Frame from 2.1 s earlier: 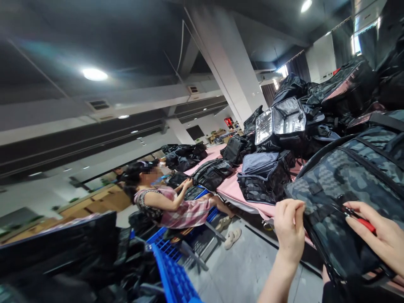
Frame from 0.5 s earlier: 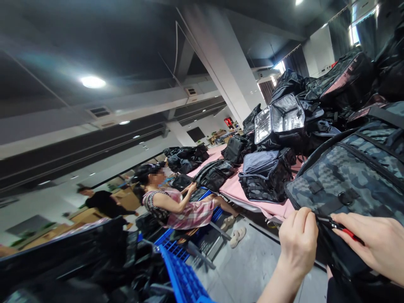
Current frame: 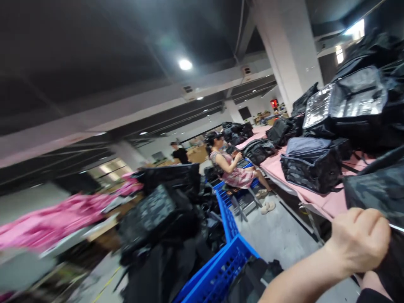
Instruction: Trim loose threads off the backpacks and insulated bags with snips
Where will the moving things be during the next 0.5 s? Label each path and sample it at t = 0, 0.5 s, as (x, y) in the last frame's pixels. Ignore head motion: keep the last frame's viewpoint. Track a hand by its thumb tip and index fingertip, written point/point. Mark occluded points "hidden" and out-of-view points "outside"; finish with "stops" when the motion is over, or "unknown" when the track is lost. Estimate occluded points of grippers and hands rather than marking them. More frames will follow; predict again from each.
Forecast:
dark camouflage backpack with webbing: (382, 198) outside
left hand: (383, 230)/(388, 232) (384, 204)/(390, 206)

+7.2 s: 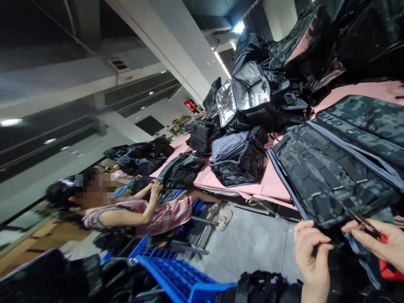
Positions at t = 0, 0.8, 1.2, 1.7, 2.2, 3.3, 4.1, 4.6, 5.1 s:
red-handled thread snips: (371, 230) (354, 240) (365, 261) (371, 261) (366, 258) (364, 257) hidden hidden (383, 255)
left hand: (325, 241)/(329, 244) (322, 248)/(329, 253) (318, 249)/(324, 255) (324, 252)/(327, 254) (328, 250)/(333, 254) (333, 250)/(333, 257) (336, 253)/(335, 262) stops
right hand: (348, 236)/(342, 233) (341, 240)/(340, 252) (347, 258)/(346, 275) (356, 265)/(350, 249) (354, 264)/(350, 252) (344, 258)/(339, 259) unknown

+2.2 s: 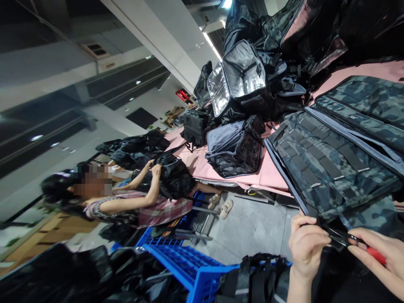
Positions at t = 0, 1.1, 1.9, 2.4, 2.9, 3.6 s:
red-handled thread snips: (362, 245) (361, 245) hidden hidden (379, 242) (362, 228)
left hand: (325, 240)/(330, 244) (331, 241)/(330, 246) (334, 243)/(332, 251) (336, 246)/(333, 251) (336, 242)/(335, 249) (311, 220)/(321, 231)
right hand: (351, 251)/(346, 239) (341, 247)/(336, 247) unknown

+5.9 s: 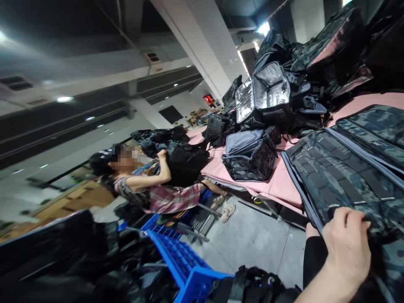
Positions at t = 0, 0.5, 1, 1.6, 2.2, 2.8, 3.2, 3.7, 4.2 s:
red-handled thread snips: hidden hidden (345, 219) (320, 211) (330, 206) (342, 214) (314, 207) (314, 207) (329, 203)
dark camouflage backpack with webbing: (357, 175) (347, 175) (341, 173) (339, 172) (340, 172) (344, 171) stops
left hand: (369, 226)/(372, 220) (316, 217)/(317, 225) (317, 223)/(313, 215) (306, 224)/(308, 220) (316, 226)/(316, 220) (302, 224)/(309, 226) (309, 238)/(314, 235) (310, 233)/(315, 228) (319, 221)/(317, 217)

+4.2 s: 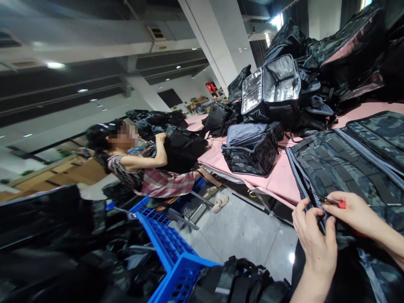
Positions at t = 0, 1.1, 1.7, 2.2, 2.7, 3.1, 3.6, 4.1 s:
red-handled thread snips: (335, 203) (340, 197) (353, 217) (365, 237) (333, 223) (330, 221) (368, 234) outside
dark camouflage backpack with webbing: (355, 173) (360, 175) (359, 170) (359, 167) (359, 166) (359, 165) (361, 167) (363, 175)
left hand: (325, 220)/(323, 216) (332, 242)/(326, 235) (289, 211)/(289, 213) (313, 217)/(318, 219) (313, 219)/(320, 222) (314, 220)/(320, 224) (324, 228)/(327, 231) (317, 227)/(312, 224)
right hand: (323, 205)/(327, 212) (324, 197)/(328, 204) unknown

